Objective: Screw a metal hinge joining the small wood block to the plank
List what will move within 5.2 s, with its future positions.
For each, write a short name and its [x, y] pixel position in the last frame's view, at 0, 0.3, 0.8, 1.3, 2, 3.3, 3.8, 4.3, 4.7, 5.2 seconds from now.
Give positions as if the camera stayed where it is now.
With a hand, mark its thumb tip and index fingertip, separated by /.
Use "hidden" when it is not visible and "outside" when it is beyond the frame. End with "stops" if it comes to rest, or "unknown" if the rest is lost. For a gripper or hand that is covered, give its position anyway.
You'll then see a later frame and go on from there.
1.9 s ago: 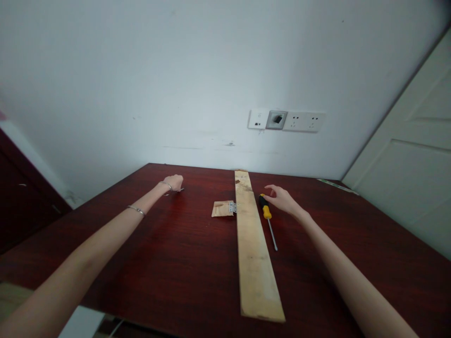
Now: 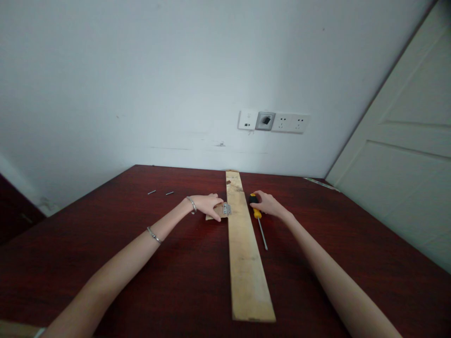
yellow and black screwdriver: [257, 214] [257, 198] [234, 172] [225, 177] [224, 176] [224, 179] stops
right hand: [252, 205]/[252, 197] [255, 188]/[257, 178] [239, 166]/[248, 145] [231, 171]/[237, 150] [229, 172]/[235, 151] [223, 171]/[219, 162] [223, 168]/[221, 164] [221, 170]/[220, 158] [221, 169]/[221, 165] [222, 170]/[221, 161]

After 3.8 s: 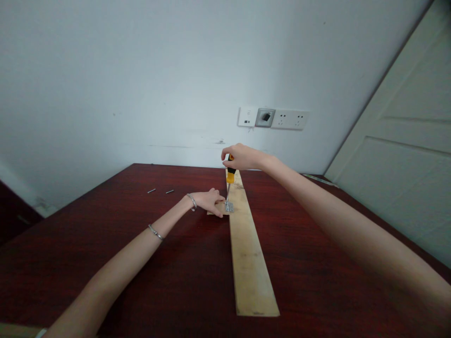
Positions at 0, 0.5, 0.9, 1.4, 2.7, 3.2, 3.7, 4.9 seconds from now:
yellow and black screwdriver: [230, 176] [229, 176] [230, 175] [230, 175] [232, 174] [255, 173] [262, 203] [259, 208]
right hand: [224, 165]/[222, 161] [222, 168]/[221, 155] [222, 166]/[221, 162] [223, 167]/[221, 158] [229, 166]/[224, 153] [248, 159]/[248, 148] [252, 190]/[250, 186] [250, 196]/[253, 187]

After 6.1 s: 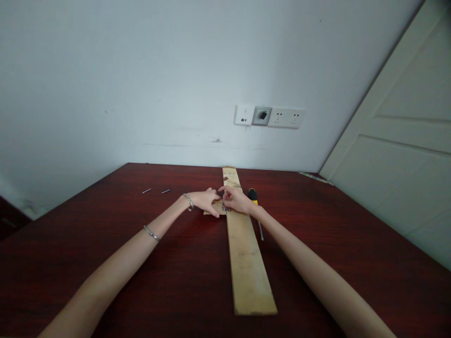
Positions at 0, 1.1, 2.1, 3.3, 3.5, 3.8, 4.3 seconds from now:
metal screw: [224, 199] [233, 190] [235, 186] [140, 202] [150, 200] stops
left hand: [219, 218]/[219, 204] [222, 214]/[225, 199] [224, 190]/[224, 190] [161, 198]/[162, 196] [201, 211]/[205, 195] [219, 223]/[223, 201] [218, 221]/[221, 205]
right hand: [226, 203]/[218, 193] [234, 190]/[231, 174] [236, 187]/[232, 172] [250, 197]/[255, 183] [249, 200]/[250, 189] [249, 200]/[249, 190] [252, 195]/[252, 185]

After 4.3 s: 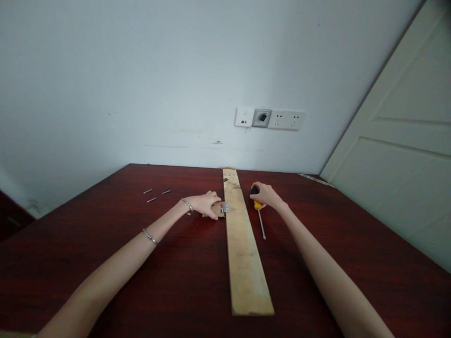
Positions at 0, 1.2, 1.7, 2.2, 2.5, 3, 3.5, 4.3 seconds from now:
yellow and black screwdriver: [258, 206] [223, 180] [223, 181] [223, 182] [223, 182] [224, 181] [221, 179] [220, 180]
right hand: [252, 196]/[252, 187] [221, 177]/[228, 153] [220, 178]/[226, 155] [223, 178]/[228, 155] [222, 179]/[228, 155] [225, 177]/[229, 152] [222, 174]/[223, 150] [224, 177]/[223, 152]

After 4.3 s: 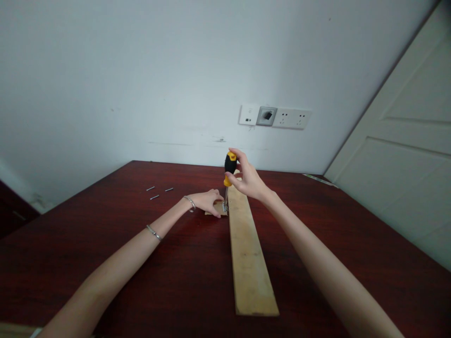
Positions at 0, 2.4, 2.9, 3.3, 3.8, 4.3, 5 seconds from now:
yellow and black screwdriver: [228, 178] [233, 183] [231, 182] [231, 182] [232, 175] [235, 171] [221, 176]
metal screw: [225, 207] [225, 207] [225, 207] [225, 207] [225, 207] [226, 201] [176, 182]
right hand: [229, 175]/[228, 150] [227, 173]/[222, 162] [225, 175]/[221, 160] [228, 173]/[222, 159] [233, 166]/[227, 149] [237, 160]/[232, 142] [221, 157]/[224, 153]

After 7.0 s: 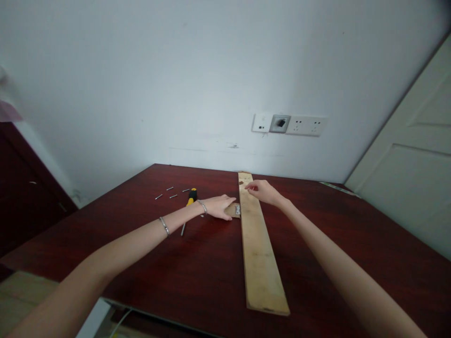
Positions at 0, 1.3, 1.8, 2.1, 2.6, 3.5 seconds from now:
small wood block: [231, 210] [197, 200] [159, 208] [159, 209] [156, 211] [156, 211]
metal hinge: [238, 210] [212, 197] [197, 194] [193, 192] stops
left hand: [232, 221]/[237, 200] [197, 210]/[203, 184] [159, 215]/[167, 195] [159, 217]/[166, 200] [190, 196]/[189, 198] [196, 195]/[194, 194]
right hand: [250, 190]/[245, 190] [205, 197]/[206, 193] [193, 193]/[193, 190] [191, 191]/[190, 187] [189, 191]/[188, 189] [190, 188]/[190, 185]

